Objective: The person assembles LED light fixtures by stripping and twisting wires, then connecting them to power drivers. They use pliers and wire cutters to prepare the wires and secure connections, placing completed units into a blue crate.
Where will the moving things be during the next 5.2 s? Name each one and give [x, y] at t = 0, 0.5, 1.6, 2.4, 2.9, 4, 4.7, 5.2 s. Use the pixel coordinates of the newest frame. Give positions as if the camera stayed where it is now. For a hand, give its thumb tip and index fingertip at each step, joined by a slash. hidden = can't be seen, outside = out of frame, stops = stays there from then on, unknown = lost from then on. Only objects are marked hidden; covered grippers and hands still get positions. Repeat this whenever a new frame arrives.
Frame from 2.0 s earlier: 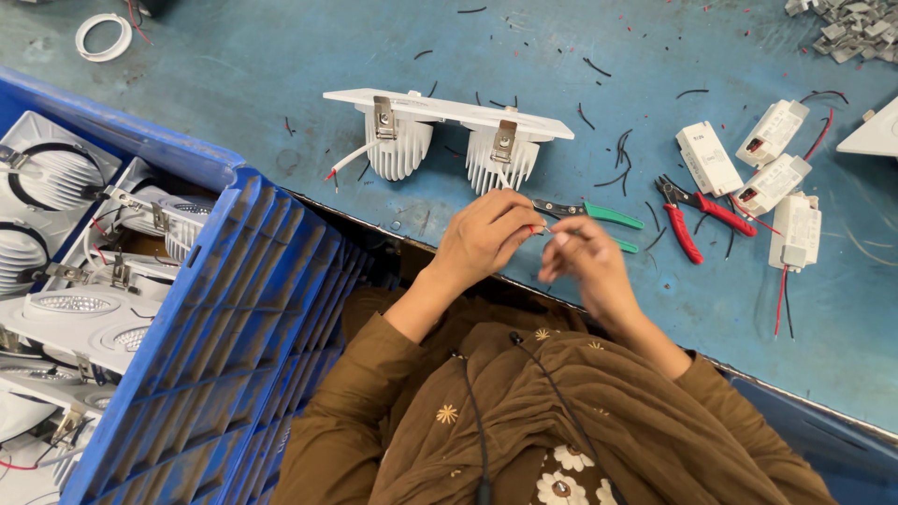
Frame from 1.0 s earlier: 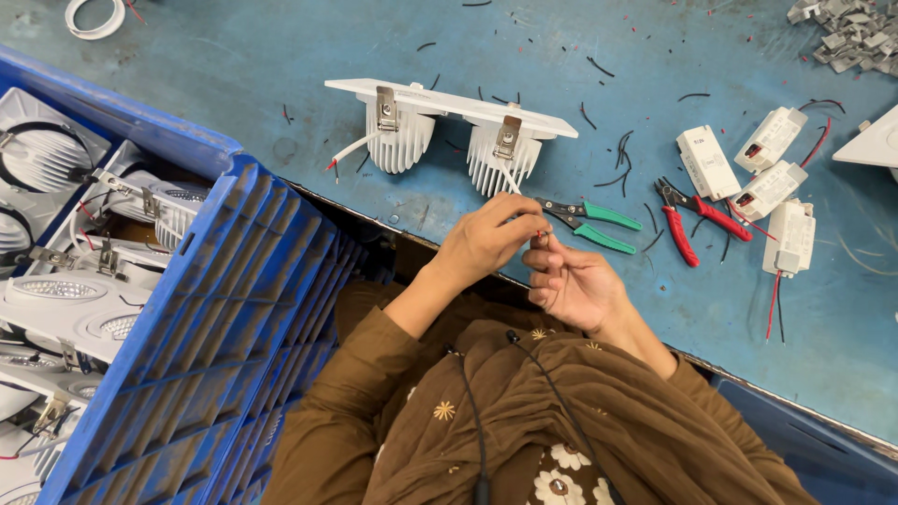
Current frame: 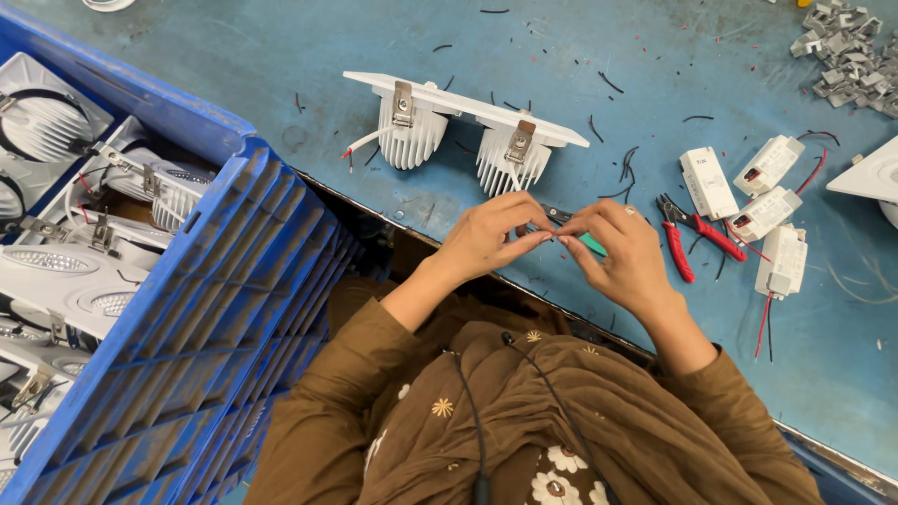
white twin LED downlight fixture: [464, 128] [464, 128] [464, 128] [464, 128] [464, 128] [464, 128] [350, 198] [430, 52]
left hand: [547, 238]/[547, 228] [563, 236]/[566, 233] [565, 228]/[573, 222] [564, 231]/[568, 227] [560, 258]/[544, 213] [96, 471]/[57, 473] unknown
right hand: [564, 239]/[567, 230] [589, 247]/[585, 243] [597, 254]/[593, 249] [582, 234]/[578, 239] [643, 246]/[635, 253] [559, 254]/[555, 255] [368, 182]/[362, 175] [437, 45]/[437, 32]

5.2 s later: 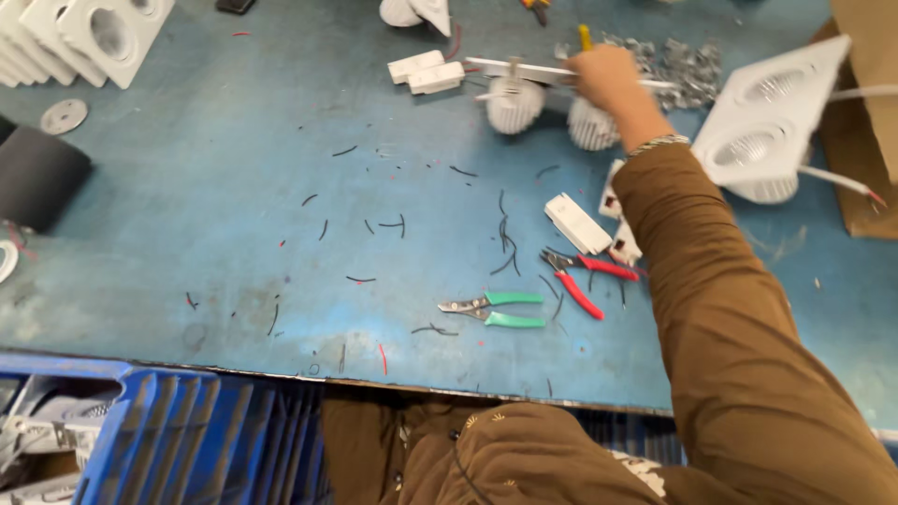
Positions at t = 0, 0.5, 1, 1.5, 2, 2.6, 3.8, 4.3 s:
white twin LED downlight fixture: [231, 189] [231, 189] [176, 198] [129, 167] [260, 44] [633, 197] [595, 169] [595, 169]
red-handled wire cutters: [575, 274] [575, 274] [575, 274] [575, 274] [575, 274] [575, 274] [764, 355] [711, 316]
left hand: [89, 392]/[70, 407] [56, 196]/[40, 197] [170, 167]/[149, 197] [88, 133]/[88, 150] outside/[181, 30] [598, 157]/[578, 178] [701, 281]/[701, 270] [706, 269]/[710, 257]
right hand: [569, 86]/[573, 76] [688, 269]/[670, 229] [589, 358]/[589, 322] [579, 358]/[579, 333] [584, 332]/[579, 311] [632, 276]/[715, 229] [752, 374]/[816, 352] [714, 328]/[736, 293]

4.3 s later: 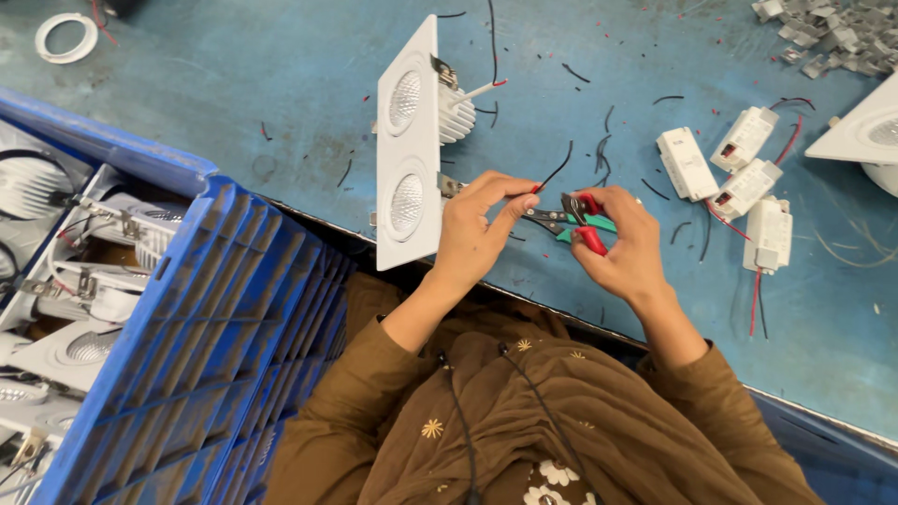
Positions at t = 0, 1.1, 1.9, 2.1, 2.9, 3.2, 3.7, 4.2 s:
red-handled wire cutters: [585, 223] [624, 213] [550, 143] [545, 146] [541, 153] [583, 138] [638, 181] [638, 181]
green-handled wire strippers: [565, 223] [565, 223] [565, 223] [565, 223] [565, 223] [565, 223] [557, 221] [628, 209]
left hand: [533, 199]/[534, 185] [483, 120]/[470, 84] [499, 111]/[502, 104] [499, 115]/[503, 105] [503, 123]/[509, 113] [495, 116]/[497, 86] [516, 167]/[514, 147] [501, 222]/[492, 217]
right hand: [582, 239]/[583, 200] [638, 195]/[609, 188] [533, 165]/[540, 137] [529, 166]/[534, 140] [529, 165]/[539, 153] [564, 154]/[577, 143] [552, 254]/[568, 212] [644, 205]/[622, 230]

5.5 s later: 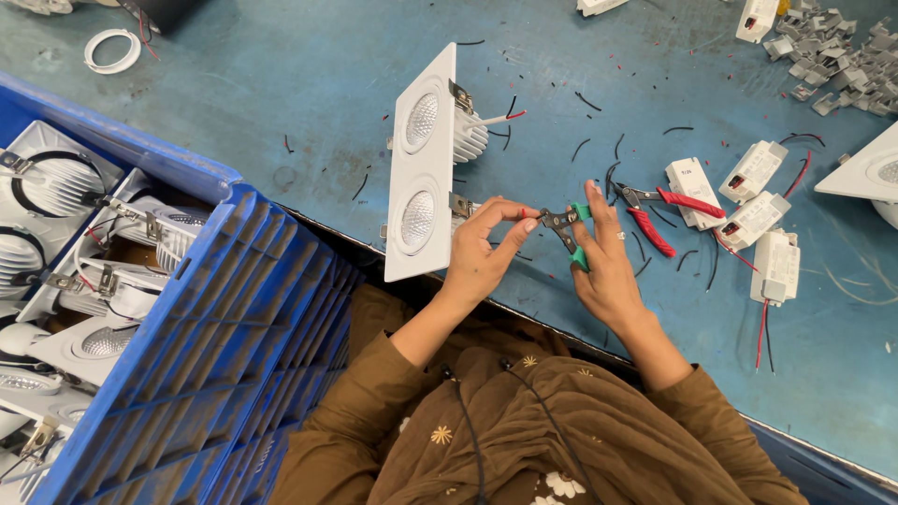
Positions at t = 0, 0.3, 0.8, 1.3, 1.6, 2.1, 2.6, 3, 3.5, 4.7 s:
green-handled wire strippers: [574, 230] [584, 233] [588, 234] [587, 244] [581, 242] [624, 212] [585, 198] [585, 196] [631, 180] [579, 225]
left hand: [532, 224]/[531, 215] [534, 224]/[532, 217] [535, 227]/[533, 221] [535, 227]/[532, 221] [537, 225]/[531, 220] [533, 225]/[530, 217] [535, 228]/[536, 224] [537, 233]/[534, 229] [527, 226]/[528, 228] [526, 234]/[528, 236]
right hand: [583, 259]/[567, 219] [588, 250]/[578, 215] [596, 243]/[584, 224] [555, 258]/[592, 244] [558, 251]/[578, 251] [617, 225]/[601, 248] [557, 233]/[546, 213] [548, 236]/[548, 226] [606, 200]/[600, 184] [567, 247]/[579, 229]

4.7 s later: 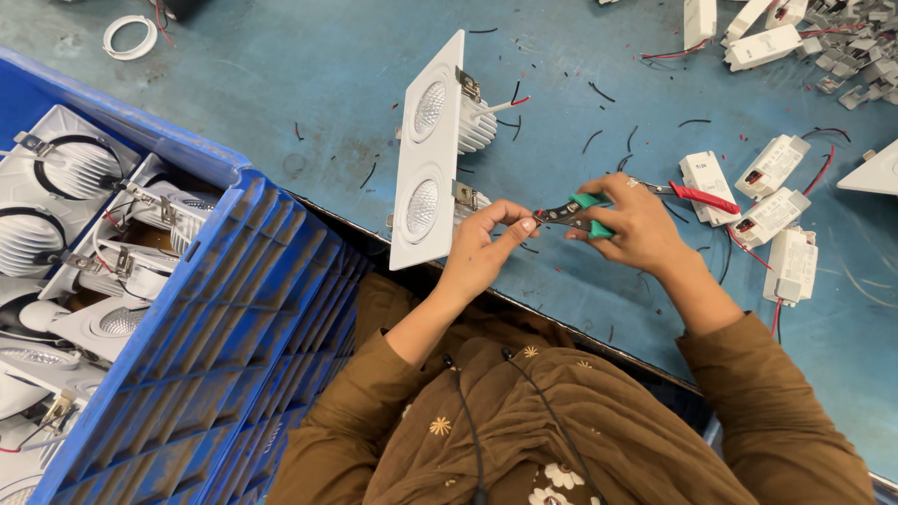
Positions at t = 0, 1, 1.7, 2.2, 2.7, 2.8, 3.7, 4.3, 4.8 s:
green-handled wire strippers: [585, 215] [616, 196] [608, 231] stops
left hand: [531, 223]/[532, 226] [531, 218]/[531, 218] [545, 224]/[540, 221] [552, 233]/[551, 221] [548, 237]/[551, 228] [548, 236]/[551, 228] [551, 242]/[550, 235] [552, 246]/[547, 240] [553, 244]/[549, 245]
right hand: [573, 237]/[585, 219] [602, 214]/[592, 219] [565, 228]/[570, 207] [569, 226]/[569, 229] [578, 246]/[581, 229] [577, 234]/[572, 226] [579, 250]/[567, 253] [567, 244]/[570, 239] [573, 257]/[573, 267]

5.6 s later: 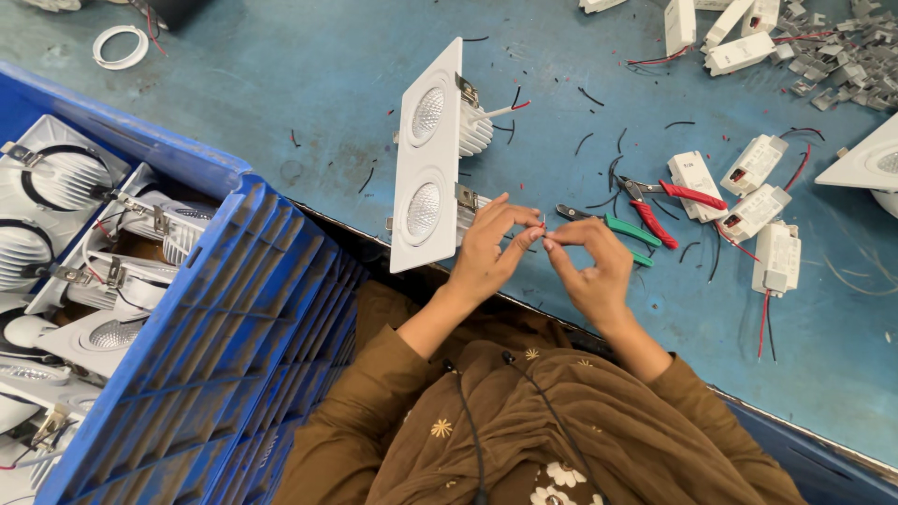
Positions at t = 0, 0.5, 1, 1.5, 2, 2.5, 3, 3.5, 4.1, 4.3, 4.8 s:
green-handled wire strippers: [605, 230] [605, 230] [605, 230] [605, 230] [605, 230] [605, 230] [605, 230] [605, 230] [641, 218] [649, 217] [597, 190]
left hand: [538, 233]/[536, 226] [534, 245]/[531, 243] [542, 240]/[531, 238] [544, 249]/[541, 240] [552, 242]/[545, 239] [550, 241]/[547, 233] [556, 237]/[548, 239] [562, 241]/[554, 213] [499, 131]/[496, 118] [496, 141]/[497, 131] [520, 157]/[514, 148]
right hand: [544, 244]/[552, 238] [559, 239]/[556, 219] [558, 242]/[561, 253] [570, 246]/[566, 235] [567, 240]/[569, 244] [573, 245]/[568, 230] [561, 243]/[572, 237] [628, 226]/[619, 233] [645, 220]/[645, 219] [666, 206]/[645, 236] [595, 209]/[584, 172]

